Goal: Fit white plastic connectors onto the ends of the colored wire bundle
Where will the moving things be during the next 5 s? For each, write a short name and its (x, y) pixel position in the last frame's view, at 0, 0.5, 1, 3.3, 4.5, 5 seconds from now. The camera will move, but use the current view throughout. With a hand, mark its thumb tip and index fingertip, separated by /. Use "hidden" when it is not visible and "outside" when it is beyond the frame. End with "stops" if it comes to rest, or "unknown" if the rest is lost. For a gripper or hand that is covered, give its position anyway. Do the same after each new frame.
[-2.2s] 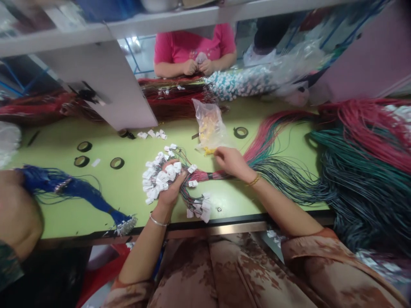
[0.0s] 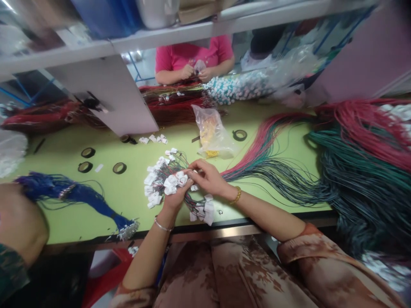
left hand: (194, 178)/(190, 172) (191, 176)/(189, 170) (190, 177)/(186, 167) (187, 172)/(187, 168) (194, 180)/(193, 171) (194, 180)/(192, 172)
right hand: (188, 173)/(188, 171) (216, 162)/(216, 162) (207, 156)/(209, 158) (220, 157)/(221, 159) (212, 161)/(214, 164) (198, 164)/(198, 163)

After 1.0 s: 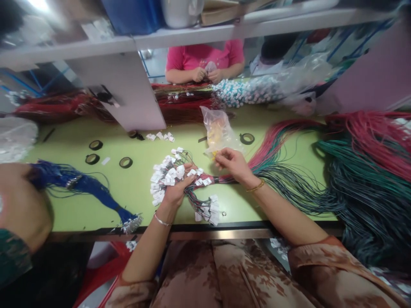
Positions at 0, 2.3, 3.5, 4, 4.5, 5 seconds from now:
right hand: (214, 156)/(216, 158) (225, 159)/(226, 161) (218, 162)/(219, 165) (206, 164)/(205, 163) (203, 172)/(201, 172) (198, 182)/(190, 173)

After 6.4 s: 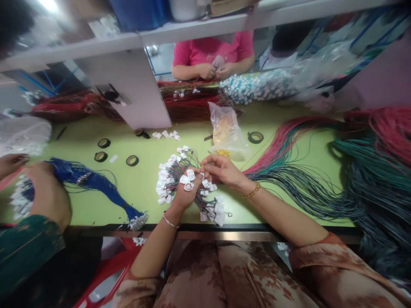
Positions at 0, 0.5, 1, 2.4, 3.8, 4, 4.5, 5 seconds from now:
left hand: (204, 174)/(201, 175) (202, 175)/(197, 171) (201, 176)/(197, 174) (201, 185)/(202, 173) (203, 179)/(196, 171) stops
right hand: (201, 167)/(202, 165) (208, 171)/(205, 165) (208, 171)/(205, 167) (219, 156)/(218, 159) (204, 169)/(201, 169) (205, 172)/(199, 173) (204, 173)/(200, 173) (203, 174)/(200, 169)

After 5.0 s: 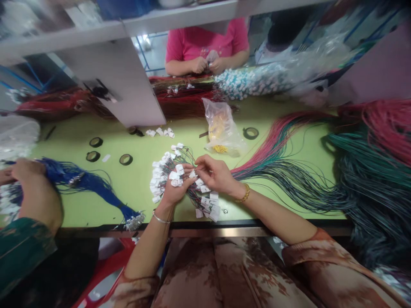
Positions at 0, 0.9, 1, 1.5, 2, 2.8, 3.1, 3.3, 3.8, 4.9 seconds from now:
left hand: (198, 180)/(192, 168) (196, 177)/(190, 169) (195, 176)/(190, 170) (194, 174)/(187, 167) (195, 172)/(191, 168) (198, 176)/(194, 171) (198, 177)/(193, 172) (195, 174)/(191, 172) (196, 170)/(192, 173) (200, 178)/(199, 170)
right hand: (197, 172)/(194, 167) (198, 176)/(189, 169) (197, 181)/(185, 170) (209, 155)/(210, 155) (202, 158)/(204, 159) (199, 169)/(196, 170) (200, 172)/(194, 172) (196, 179)/(187, 168) (224, 150)/(224, 152) (216, 154)/(218, 157)

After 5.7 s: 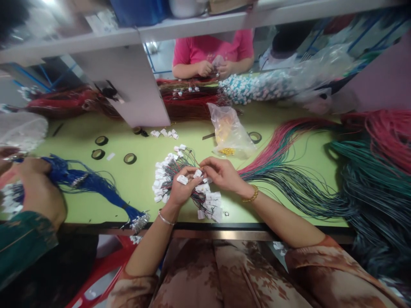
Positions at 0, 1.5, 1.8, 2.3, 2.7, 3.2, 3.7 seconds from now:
left hand: (203, 178)/(199, 172) (207, 196)/(208, 191) (209, 198)/(207, 201) (212, 205)/(200, 187) (216, 200)/(202, 186) (212, 191)/(206, 187) (206, 183)/(202, 181)
right hand: (205, 167)/(200, 168) (219, 162)/(213, 162) (216, 174)/(209, 173) (214, 173)/(207, 173) (209, 176)/(203, 175) (207, 177)/(199, 173) (205, 169)/(204, 173)

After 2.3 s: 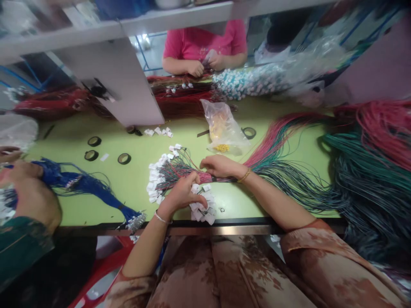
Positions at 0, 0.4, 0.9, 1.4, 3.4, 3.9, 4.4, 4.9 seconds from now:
colored wire bundle with white connectors: (181, 177) (182, 178) (181, 181) (177, 179) (164, 190) stops
black smartphone: hidden hidden hidden hidden hidden (178, 144) (172, 152) (174, 154)
left hand: (207, 203)/(195, 184) (212, 197)/(197, 183) (207, 188)/(201, 185) (202, 181)/(197, 179) (189, 160)/(195, 161) (168, 146)/(182, 137) (150, 148)/(178, 144) (155, 149)/(180, 145)
right hand: (209, 170)/(203, 170) (205, 173)/(199, 173) (203, 175)/(194, 171) (200, 167)/(200, 170) unknown

